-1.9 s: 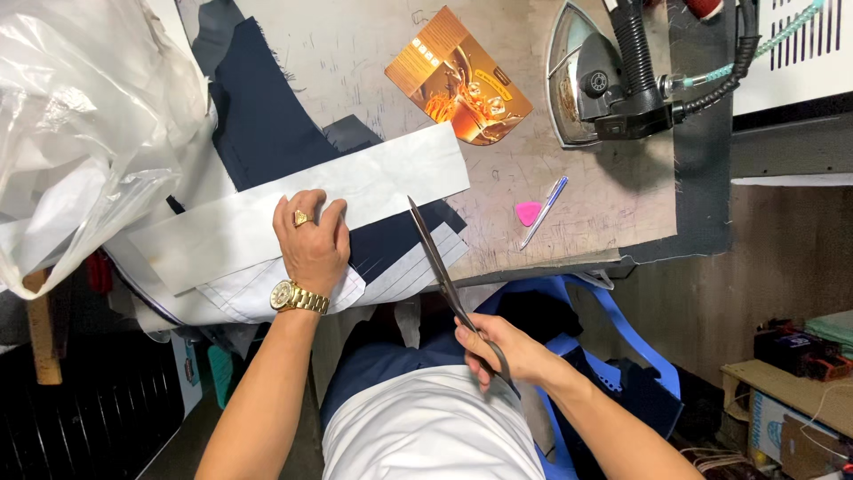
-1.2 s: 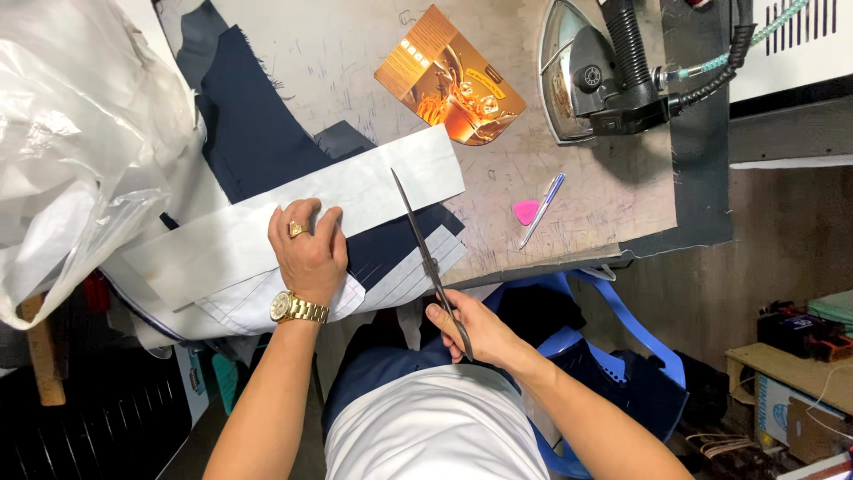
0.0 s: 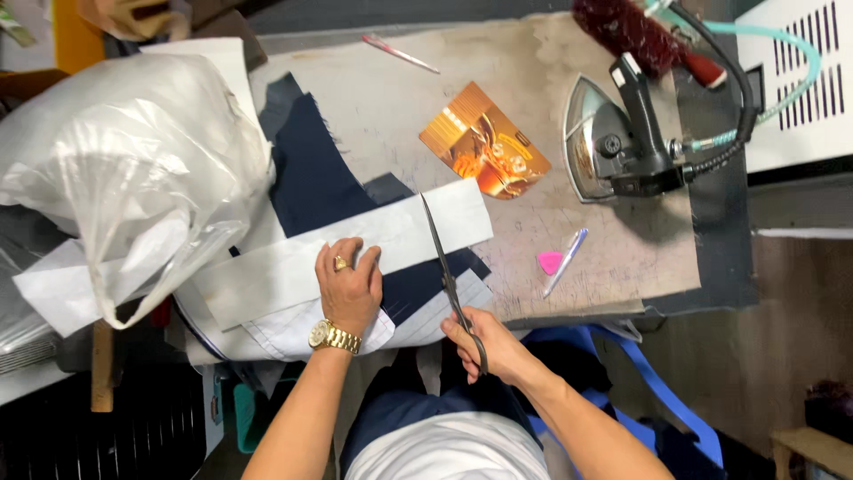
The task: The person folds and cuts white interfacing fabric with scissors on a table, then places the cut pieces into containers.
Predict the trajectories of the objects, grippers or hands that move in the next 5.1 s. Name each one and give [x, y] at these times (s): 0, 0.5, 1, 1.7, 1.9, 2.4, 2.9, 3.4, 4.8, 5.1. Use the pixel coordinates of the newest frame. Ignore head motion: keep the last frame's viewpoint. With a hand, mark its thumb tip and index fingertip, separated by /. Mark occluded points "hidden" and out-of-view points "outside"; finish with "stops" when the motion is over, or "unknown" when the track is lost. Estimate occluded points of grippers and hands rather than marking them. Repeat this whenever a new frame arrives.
large black tailor scissors: [449, 284] [441, 334] [412, 343] [387, 329] [387, 330] [387, 328] [386, 326] [389, 323] [510, 286] [513, 234]
wide white interfacing strip: [344, 253] [313, 266] [308, 267] [304, 268] [303, 270] [302, 269] [304, 268] [304, 268] [272, 266] [272, 266]
left hand: [374, 260]/[377, 250] [363, 264]/[365, 251] [332, 266]/[337, 256] [333, 267]/[336, 255] [333, 266]/[336, 256] [333, 266]/[336, 256] [332, 267]/[336, 256] [334, 265]/[336, 256] [400, 205]/[398, 204] [449, 207]/[440, 199]
right hand: [441, 320]/[446, 335] [458, 380]/[458, 388] [414, 386]/[425, 397] [376, 372]/[392, 387] [376, 369]/[391, 383] [375, 368]/[392, 383] [373, 366]/[391, 380] [374, 363]/[386, 374] [485, 331]/[497, 323] [488, 281]/[502, 274]

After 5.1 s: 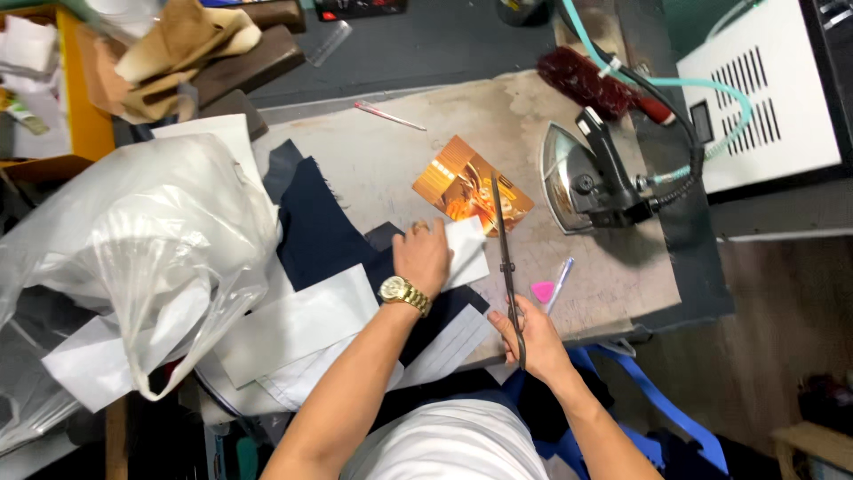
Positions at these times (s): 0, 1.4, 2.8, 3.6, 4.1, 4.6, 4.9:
large black tailor scissors: [508, 268] [378, 150] stops
translucent plastic bag of scraps: [153, 247] [153, 247] [69, 276] outside [113, 282] outside outside
long folded white interfacing strip: hidden hidden hidden outside [373, 216] [378, 217] [372, 222]
left hand: [446, 246]/[437, 239] [179, 123]/[198, 100] [105, 347]/[108, 325] unknown
right hand: [489, 314]/[501, 305] [357, 239]/[366, 236] [104, 447]/[124, 421] [149, 204]/[153, 213] [390, 190]/[385, 196] [414, 223]/[415, 220] [407, 216]/[411, 210]

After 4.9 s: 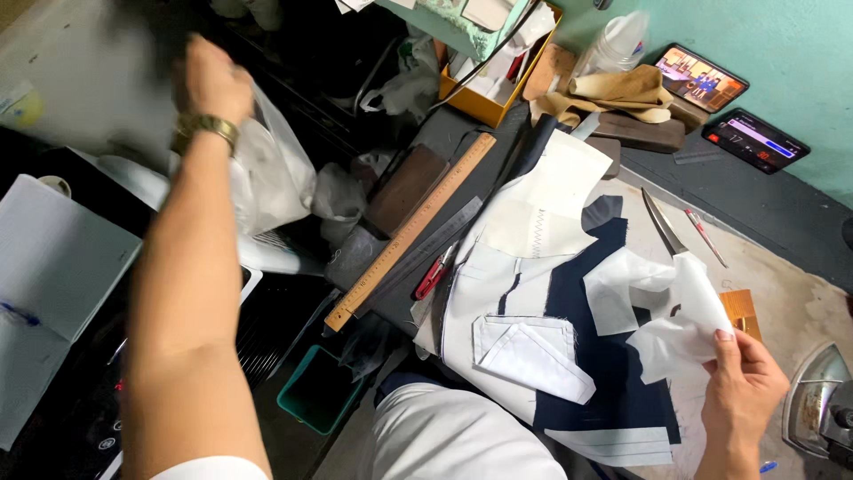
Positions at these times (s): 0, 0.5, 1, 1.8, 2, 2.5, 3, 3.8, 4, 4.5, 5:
translucent plastic bag of scraps: [267, 173] [291, 198] [318, 199] stops
long folded white interfacing strip: [670, 307] [668, 312] [767, 324] outside [693, 423] [573, 380] [567, 278] [577, 366] [567, 373] [576, 383] [572, 369]
left hand: [231, 74]/[226, 61] [360, 199]/[365, 199] [345, 163]/[349, 167] outside [720, 402]/[727, 407] [525, 355]/[526, 355] [576, 254]/[578, 232] [573, 386]/[593, 379] [574, 426]/[602, 410] [573, 383]/[596, 362] [434, 316]/[420, 305]
right hand: [723, 330]/[721, 326] [718, 343]/[724, 335] outside [784, 451]/[731, 407] [736, 357]/[705, 339] [698, 389]/[733, 381] [580, 409]/[582, 389] [627, 409]/[639, 382] [634, 418]/[670, 427] [656, 440]/[688, 435] [622, 324]/[630, 316]

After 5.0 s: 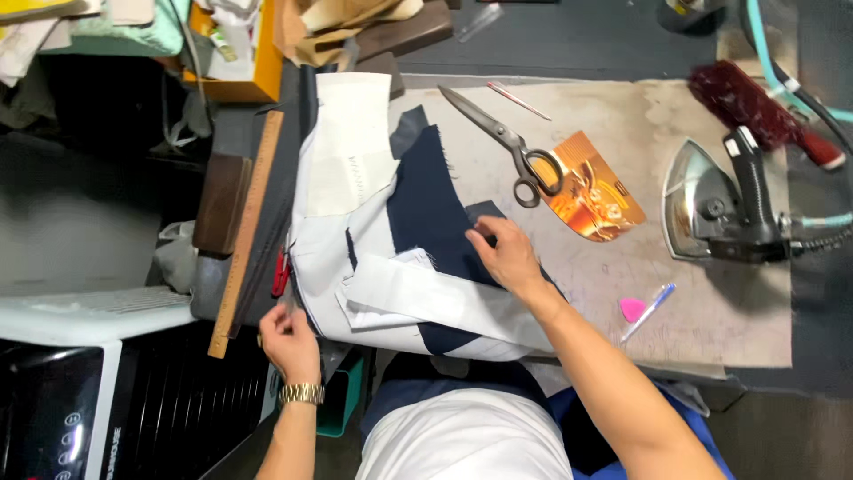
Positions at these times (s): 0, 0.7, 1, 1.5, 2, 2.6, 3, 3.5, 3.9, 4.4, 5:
long folded white interfacing strip: [446, 301] [446, 301] [446, 301] [446, 301] [389, 210] [397, 237] [364, 218] [427, 294] [425, 299] [457, 291] [460, 292]
navy jacket panel with white canvas: [393, 233] [387, 220] [430, 203] [438, 144] [421, 161] stops
left hand: [300, 311]/[284, 307] [353, 335]/[350, 355] [331, 283]/[316, 308] [346, 163]/[332, 140] [383, 248]/[362, 237] [375, 224]/[384, 212] [269, 201]/[245, 187] [340, 323]/[334, 291] [306, 341]/[304, 336] [315, 314]/[311, 327] [289, 319]/[268, 318]
right hand: [468, 233]/[476, 222] [380, 113]/[403, 80] [468, 73]/[494, 51] [514, 178]/[523, 163] [454, 206]/[455, 203] [402, 288]/[404, 270] [471, 270]/[470, 251] [519, 261]/[539, 242] [500, 270]/[524, 233] [531, 270]/[545, 241] [538, 267]/[553, 245]

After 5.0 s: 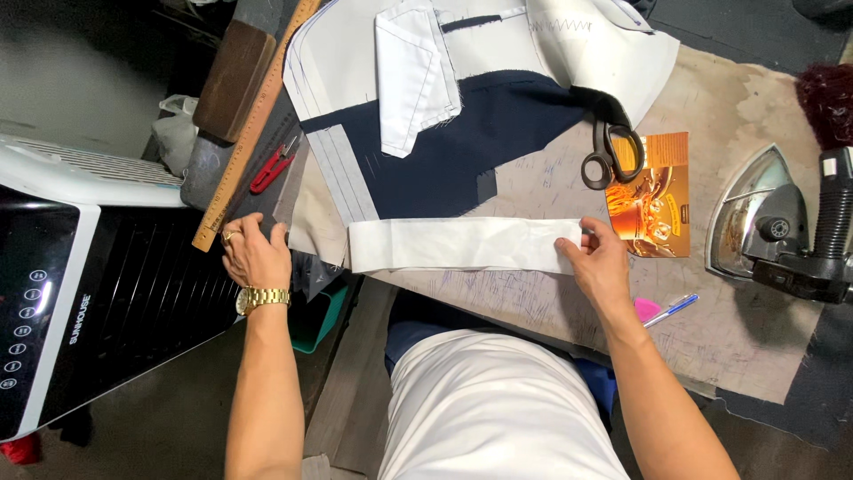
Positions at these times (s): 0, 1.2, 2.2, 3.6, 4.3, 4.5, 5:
long folded white interfacing strip: [467, 245] [511, 254] [385, 178] [372, 192] [387, 188] [388, 188] [371, 188]
left hand: [282, 227]/[260, 220] [410, 265]/[392, 254] [337, 227]/[327, 236] stops
right hand: [558, 241]/[581, 222] [572, 240]/[595, 227] [491, 176]/[508, 158] [492, 189]/[507, 173] stops

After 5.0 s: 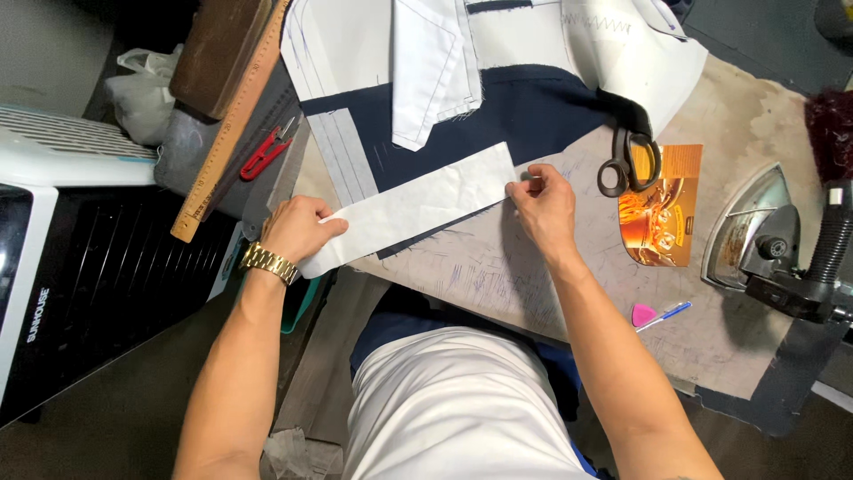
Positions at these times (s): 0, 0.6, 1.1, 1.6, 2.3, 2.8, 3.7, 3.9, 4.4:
large black tailor scissors: [628, 156] [628, 156] [628, 156] [628, 156] [618, 150] [562, 267] [518, 314] [479, 322] [441, 332]
long folded white interfacing strip: [411, 208] [405, 209] [404, 212] [418, 212] [407, 228] [365, 254] [365, 254] [398, 236] [370, 235]
brown rectangular weight block: [217, 51] [217, 51] [217, 51] [217, 51] [217, 51] [222, 44] [524, 173] [515, 172] [515, 172]
left hand: [344, 227]/[333, 227] [343, 226]/[333, 229] [342, 226]/[331, 227] [347, 224]/[344, 218] [358, 243]/[365, 236] [251, 121]/[242, 91] [485, 212]/[497, 177] [378, 241]/[383, 232] [354, 246]/[345, 247]
right hand: [508, 189]/[523, 172] [512, 187]/[523, 174] [511, 188]/[523, 175] [518, 187]/[530, 172] [614, 176]/[622, 159] [543, 302]/[541, 300] [500, 369]/[507, 374] [472, 375]/[469, 369] [445, 384]/[448, 382]

